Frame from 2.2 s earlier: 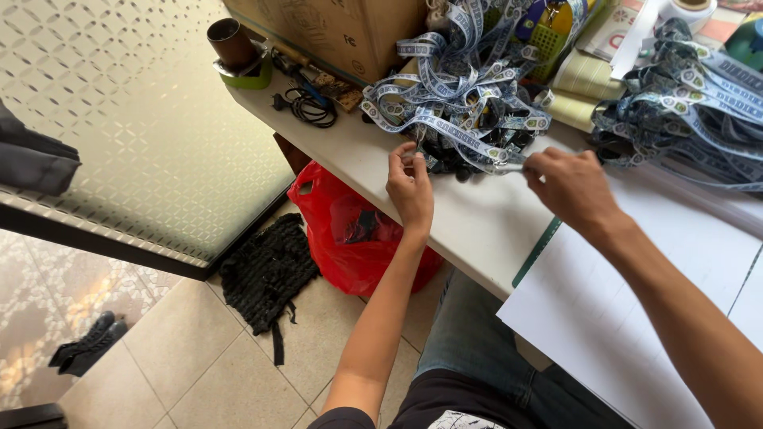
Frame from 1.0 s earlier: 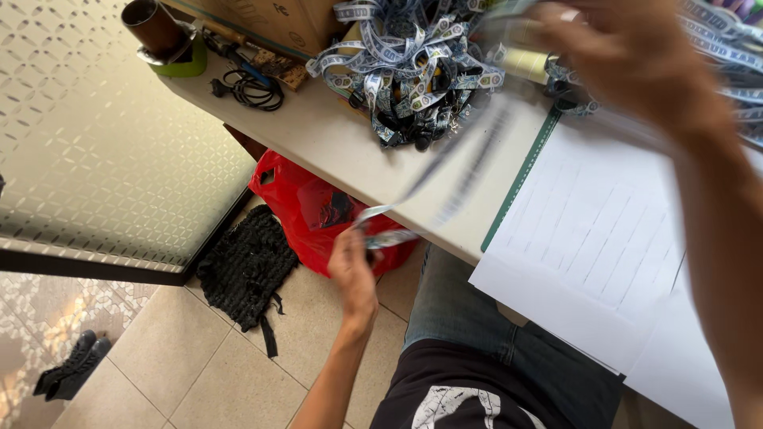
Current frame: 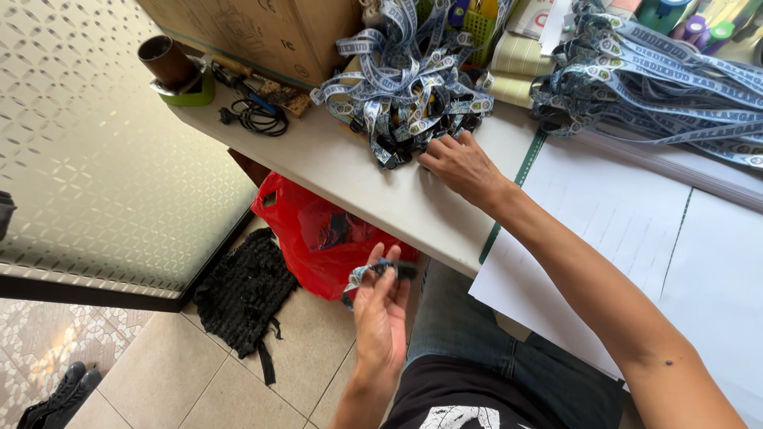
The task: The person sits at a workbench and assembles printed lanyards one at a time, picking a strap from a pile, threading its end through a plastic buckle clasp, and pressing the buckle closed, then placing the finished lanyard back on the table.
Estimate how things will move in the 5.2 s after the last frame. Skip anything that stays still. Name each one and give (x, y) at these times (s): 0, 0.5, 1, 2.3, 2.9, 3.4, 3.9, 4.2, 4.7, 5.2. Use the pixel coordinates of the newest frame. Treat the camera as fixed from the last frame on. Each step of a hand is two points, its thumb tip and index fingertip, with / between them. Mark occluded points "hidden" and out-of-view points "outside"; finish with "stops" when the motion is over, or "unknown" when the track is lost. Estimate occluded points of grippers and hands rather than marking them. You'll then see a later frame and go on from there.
blue printed lanyard strap: (372, 275) (393, 226) (394, 233) (459, 259) (652, 177) (726, 25) hidden hidden hidden hidden
buckle clasp with metal hook: hidden (442, 159) (456, 146) (545, 281) outside outside hidden hidden hidden hidden
buckle clasp with metal hook: hidden hidden hidden (461, 159) (461, 159) (461, 159) (461, 159) (461, 159) (468, 153) (594, 217)
left hand: (389, 272)/(380, 251) (408, 221)/(404, 207) (411, 227)/(407, 215) (404, 237)/(414, 230) (475, 143)/(503, 159) outside (491, 65)/(494, 55) (384, 121)/(383, 114) (355, 121)/(360, 125) (336, 131)/(345, 137)
right hand: (440, 166)/(428, 160) (458, 162)/(447, 153) (455, 162)/(453, 153) (554, 276)/(540, 272) outside outside outside (606, 166)/(602, 157) (481, 161)/(481, 150) (590, 203)/(573, 202)

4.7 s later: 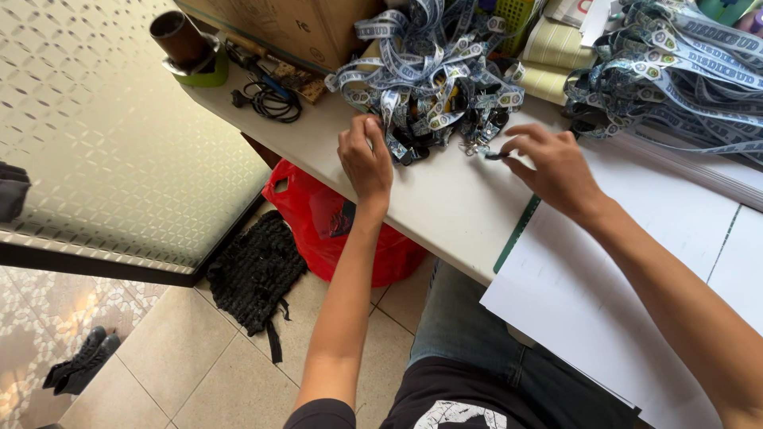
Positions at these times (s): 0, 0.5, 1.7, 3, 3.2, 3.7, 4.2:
blue printed lanyard strap: hidden (368, 107) (531, 146) (544, 159) (548, 160) (616, 166) (749, 208)
buckle clasp with metal hook: (491, 154) (628, 234) (650, 210) (670, 223) (669, 227) outside outside
left hand: (369, 116)/(375, 120) (350, 124)/(359, 131) (621, 191)/(611, 171) (625, 200)/(623, 175) (632, 205)/(632, 180) (562, 127)/(579, 145) (563, 133)/(583, 148)
right hand: (506, 166)/(507, 154) (627, 221)/(607, 217) (673, 218)/(665, 203) outside/(680, 192) (713, 212)/(669, 202) outside outside

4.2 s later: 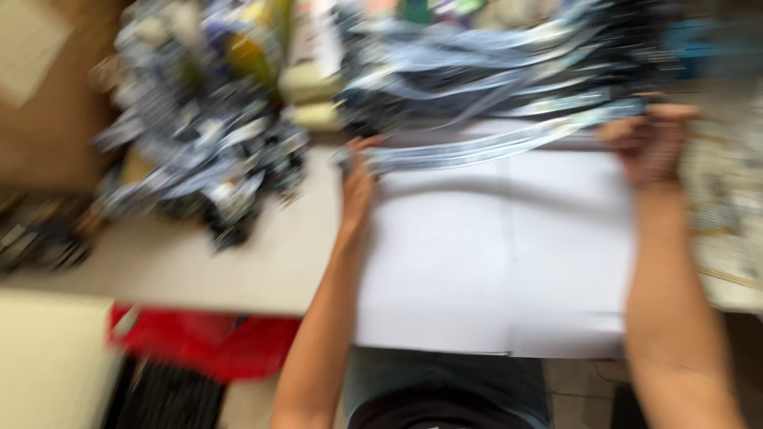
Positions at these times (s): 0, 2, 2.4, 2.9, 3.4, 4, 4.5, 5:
blue printed lanyard strap: hidden hidden hidden hidden (201, 193) (316, 154) (338, 148) (327, 155)
buckle clasp with metal hook: hidden hidden hidden (343, 191) (456, 186) (489, 160) (479, 152) (477, 158)
left hand: (348, 146)/(371, 150) (254, 247)/(259, 248) (237, 245)/(242, 254) (234, 243)/(236, 246) (230, 214)/(210, 205) (391, 149)/(406, 142) (411, 142)/(427, 124) (436, 151)/(440, 132)
right hand: (683, 97)/(652, 132) (441, 89)/(447, 81) (307, 168)/(290, 151) (357, 197)/(348, 178) (467, 180)/(452, 175) (489, 156)/(480, 149) (478, 167)/(477, 147) (472, 172)/(471, 152)

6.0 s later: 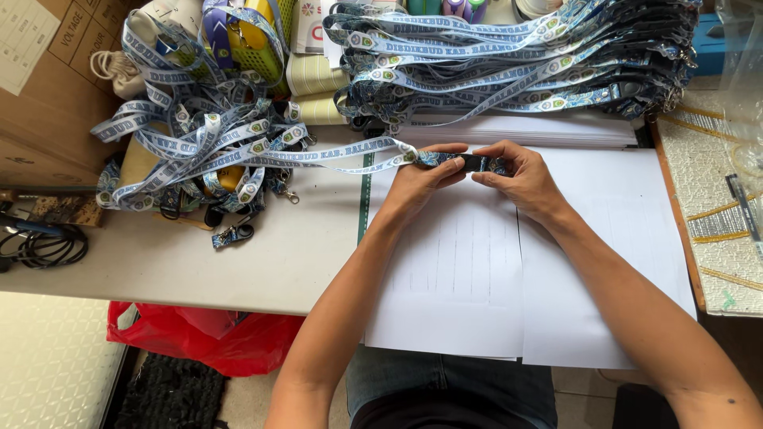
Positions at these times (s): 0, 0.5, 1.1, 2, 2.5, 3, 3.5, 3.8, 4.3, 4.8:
blue printed lanyard strap: (340, 156) (340, 156) (383, 141) (496, 125) (468, 138) (457, 141) (448, 144) (445, 145) (444, 144) (462, 141)
buckle clasp with metal hook: (494, 166) (491, 162) (542, 137) (684, 118) (669, 139) (663, 147) (648, 153) (646, 153) (641, 153) (639, 148)
left hand: (458, 160)/(463, 149) (448, 152)/(452, 142) (415, 129)/(435, 132) (324, 114)/(353, 98) (313, 122)/(339, 112) (307, 122)/(329, 108) (299, 126)/(319, 107) (299, 126)/(318, 106) (299, 125)/(318, 105) (299, 119)/(319, 99)
right hand: (476, 178)/(474, 158) (549, 119)/(486, 136) (542, 132)/(542, 135) (721, 96)/(690, 117) outside/(681, 119) outside/(653, 128) (738, 113)/(631, 126) (732, 113)/(627, 125) (729, 108)/(625, 129) (671, 110)/(623, 121)

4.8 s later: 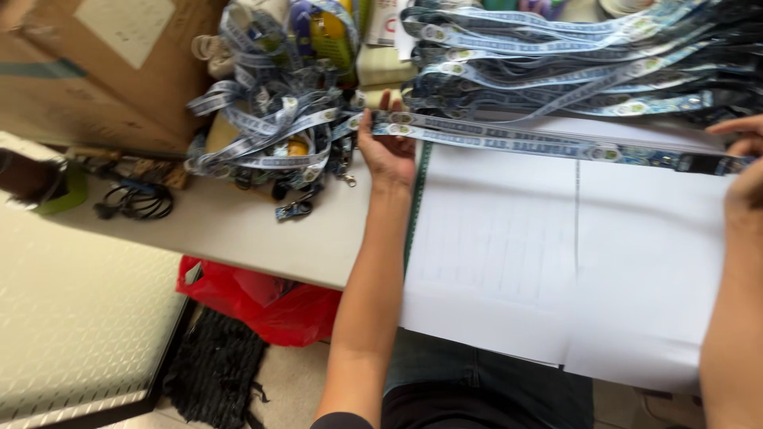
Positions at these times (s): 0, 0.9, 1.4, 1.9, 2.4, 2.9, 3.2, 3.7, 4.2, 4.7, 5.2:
blue printed lanyard strap: (525, 142) (491, 155) (535, 10) (551, 16) (545, 15) hidden hidden hidden hidden hidden hidden
buckle clasp with metal hook: (730, 166) (643, 187) (743, 9) outside outside hidden hidden hidden hidden hidden hidden
buckle clasp with metal hook: (293, 211) (293, 211) (293, 211) (293, 211) (293, 211) (293, 211) (293, 211) (293, 211) (308, 211) (480, 194) (543, 170)
left hand: (365, 108)/(386, 90) (367, 111)/(393, 96) outside (422, 175)/(420, 161) (410, 188)/(406, 175) (422, 195)/(415, 193) (416, 199)/(410, 198) (307, 210)/(272, 190) (313, 217)/(297, 209) (472, 200)/(469, 183) (429, 211)/(429, 200)
right hand: outside/(713, 134) (636, 194)/(637, 187) (728, 22)/(742, 7) outside outside (574, 8)/outside (455, 73)/(446, 15) (478, 199)/(470, 188) (487, 206)/(480, 200) (499, 201)/(488, 198) (540, 153)/(531, 158)

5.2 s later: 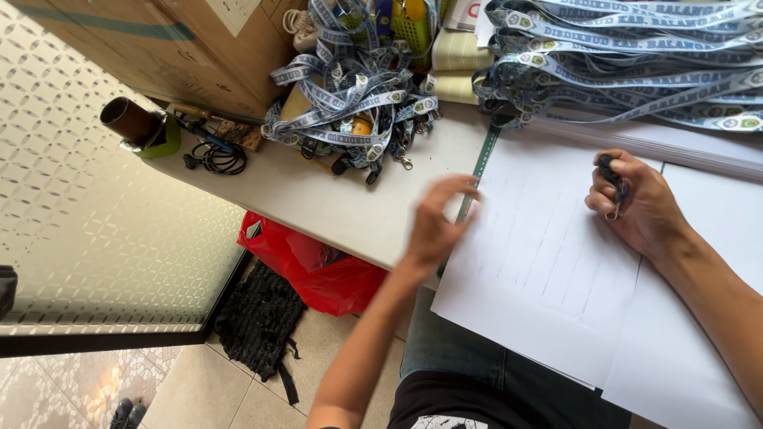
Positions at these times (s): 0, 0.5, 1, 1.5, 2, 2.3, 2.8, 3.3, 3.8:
blue printed lanyard strap: hidden (311, 125) (318, 122) outside (423, 182) (391, 219) (389, 222) (388, 222) (380, 226)
buckle clasp with metal hook: (612, 181) (607, 179) (604, 183) (604, 180) (592, 182) (570, 173) (564, 183) (572, 194) hidden
left hand: (476, 207)/(478, 196) (295, 149)/(289, 149) (286, 122)/(280, 127) outside (533, 129)/(543, 121) (533, 178)/(539, 167) (531, 185)/(539, 172) (535, 187)/(543, 176) (536, 197)/(543, 185)
right hand: (611, 163)/(600, 167) (607, 159)/(587, 165) (605, 161)/(587, 166) (605, 160)/(585, 163) (591, 176)/(569, 159) (582, 181)/(572, 166) (573, 186)/(564, 175) (584, 173)/(565, 178) (546, 218)/(544, 184)

